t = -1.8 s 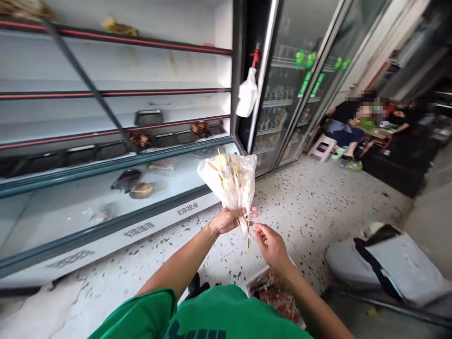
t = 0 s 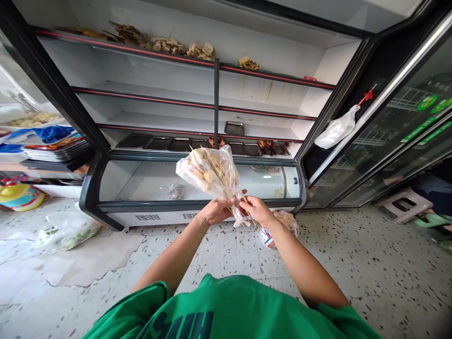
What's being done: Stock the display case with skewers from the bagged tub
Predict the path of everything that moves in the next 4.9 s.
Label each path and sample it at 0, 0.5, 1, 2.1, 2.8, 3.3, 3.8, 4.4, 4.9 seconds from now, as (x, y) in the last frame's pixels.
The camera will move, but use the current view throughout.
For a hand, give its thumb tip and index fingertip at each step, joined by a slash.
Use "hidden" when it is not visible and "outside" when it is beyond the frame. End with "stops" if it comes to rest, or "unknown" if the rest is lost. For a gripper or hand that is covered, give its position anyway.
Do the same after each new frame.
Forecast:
clear plastic bag of yellow food skewers: (213, 174) (219, 169) (253, 149) (241, 132) (243, 132) (244, 132) (249, 122) (243, 125) (243, 127)
left hand: (235, 200)/(244, 191) (229, 188)/(238, 181) (260, 162)/(267, 160) (249, 143)/(249, 140) stops
right hand: (239, 202)/(240, 207) (234, 195)/(230, 189) (264, 160)/(264, 163) (258, 137)/(255, 134) (253, 138)/(254, 140) (256, 137)/(257, 137) (264, 129)/(258, 133) (259, 131)/(258, 138) (256, 141)/(254, 141)

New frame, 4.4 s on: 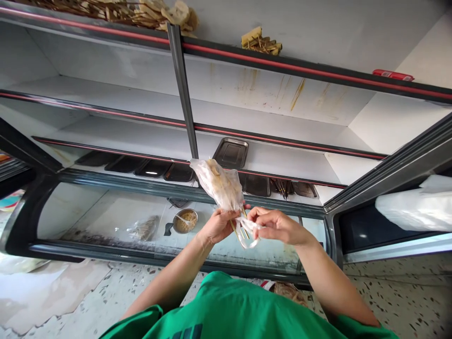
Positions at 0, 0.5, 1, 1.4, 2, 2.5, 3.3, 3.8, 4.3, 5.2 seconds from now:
clear plastic bag of yellow food skewers: (222, 186) (225, 185) (227, 190) (217, 185) (230, 186) (220, 189) (221, 188) (218, 185) (222, 182) (247, 176)
right hand: (253, 222)/(250, 229) (247, 224)/(244, 224) (256, 216)/(253, 221) (241, 217)/(242, 220) (241, 218)/(247, 226) (244, 219)/(241, 220) (240, 223)/(239, 225) (236, 219)/(239, 223) (237, 211)/(239, 214) (253, 208)/(248, 206)

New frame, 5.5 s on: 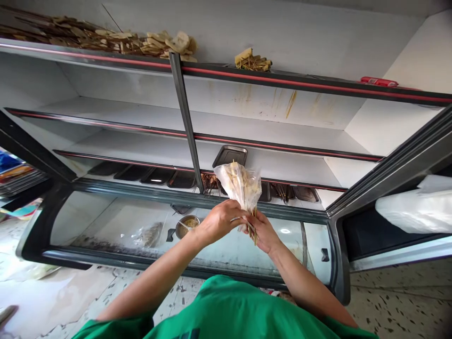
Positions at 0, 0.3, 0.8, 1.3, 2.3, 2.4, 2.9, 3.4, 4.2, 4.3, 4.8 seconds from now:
clear plastic bag of yellow food skewers: (240, 186) (243, 187) (256, 182) (256, 187) (225, 176) (220, 174) (192, 171) (187, 171) (207, 178) (206, 177) (200, 176)
left hand: (246, 220)/(247, 217) (245, 224)/(242, 226) (237, 217)/(230, 223) (265, 233)/(273, 222) (248, 202)/(251, 200) (246, 199)/(249, 196) (231, 189)/(233, 185) (229, 194)/(235, 185) (239, 208)/(246, 202) (240, 206)/(248, 198) (239, 198)/(244, 185)
right hand: (246, 214)/(246, 214) (248, 214)/(247, 215) (261, 213)/(259, 210) (257, 213)/(257, 213) (247, 235)/(248, 220) (245, 241)/(246, 233) (263, 236)/(256, 225) (240, 210)/(242, 207) (256, 206)/(252, 207) (266, 198)/(259, 203) (262, 213)/(257, 207)

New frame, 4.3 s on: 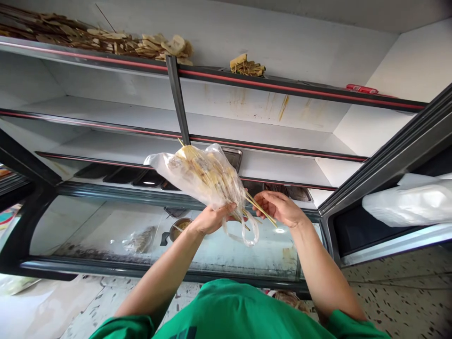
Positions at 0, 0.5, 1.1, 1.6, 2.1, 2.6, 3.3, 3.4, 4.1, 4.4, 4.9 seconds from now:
clear plastic bag of yellow food skewers: (203, 178) (197, 177) (195, 178) (199, 177) (199, 179) (210, 178) (214, 181) (217, 182) (209, 182) stops
left hand: (237, 205)/(244, 198) (236, 197)/(240, 185) (232, 192)/(234, 177) (239, 193)/(243, 180) (236, 193)/(236, 180) (236, 192)/(240, 184) (236, 200)/(241, 195) (236, 202)/(241, 195) (238, 197)/(243, 194) (238, 198)/(245, 196) (234, 190)/(242, 190)
right hand: (262, 197)/(255, 202) (259, 212)/(253, 207) (267, 204)/(267, 204) (280, 197)/(283, 202) (277, 213)/(276, 211) (269, 222)/(271, 225) (269, 200)/(271, 206) (275, 195)/(276, 204) (269, 205)/(262, 205) (265, 212)/(265, 200) (279, 212)/(278, 213)

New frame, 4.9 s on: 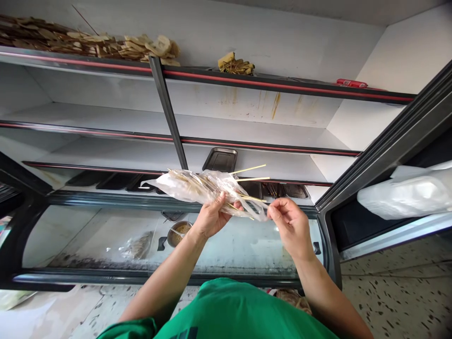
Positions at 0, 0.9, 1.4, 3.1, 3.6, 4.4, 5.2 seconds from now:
clear plastic bag of yellow food skewers: (201, 187) (208, 188) (202, 187) (197, 184) (198, 178) (211, 178) (212, 176)
right hand: (270, 213)/(269, 214) (272, 207)/(270, 203) (265, 216)/(259, 206) (246, 191)/(245, 192) (258, 195)/(255, 193) (274, 209)/(272, 199) (282, 219)/(275, 206)

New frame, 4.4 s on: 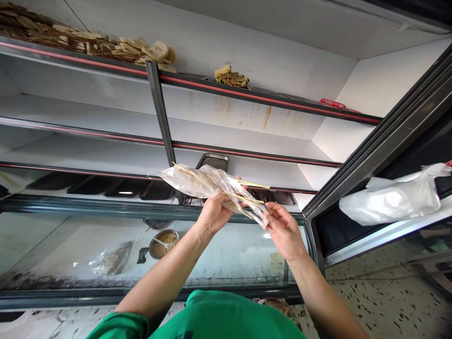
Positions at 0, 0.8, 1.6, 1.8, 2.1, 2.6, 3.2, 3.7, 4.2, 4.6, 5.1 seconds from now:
clear plastic bag of yellow food skewers: (205, 185) (207, 183) (205, 185) (208, 180) (208, 176) (206, 184) (221, 190) (221, 190) (225, 180) stops
left hand: (234, 198)/(236, 178) (240, 198)/(241, 184) (238, 206)/(238, 187) (240, 206)/(243, 195) (241, 204)/(245, 196) (236, 212)/(243, 203) (232, 209)/(235, 209) (239, 213)/(238, 214) (246, 217)/(241, 217) (241, 224)/(246, 217) (229, 230)/(230, 228)
right hand: (267, 217)/(265, 207) (276, 227)/(270, 214) (251, 201)/(256, 195) (247, 209)/(252, 212) (247, 211)/(247, 211) (245, 206)/(253, 205) (247, 219)/(253, 215) (244, 223)/(248, 223) (246, 214)/(245, 218) (238, 222)/(239, 217) (237, 216)/(235, 226)

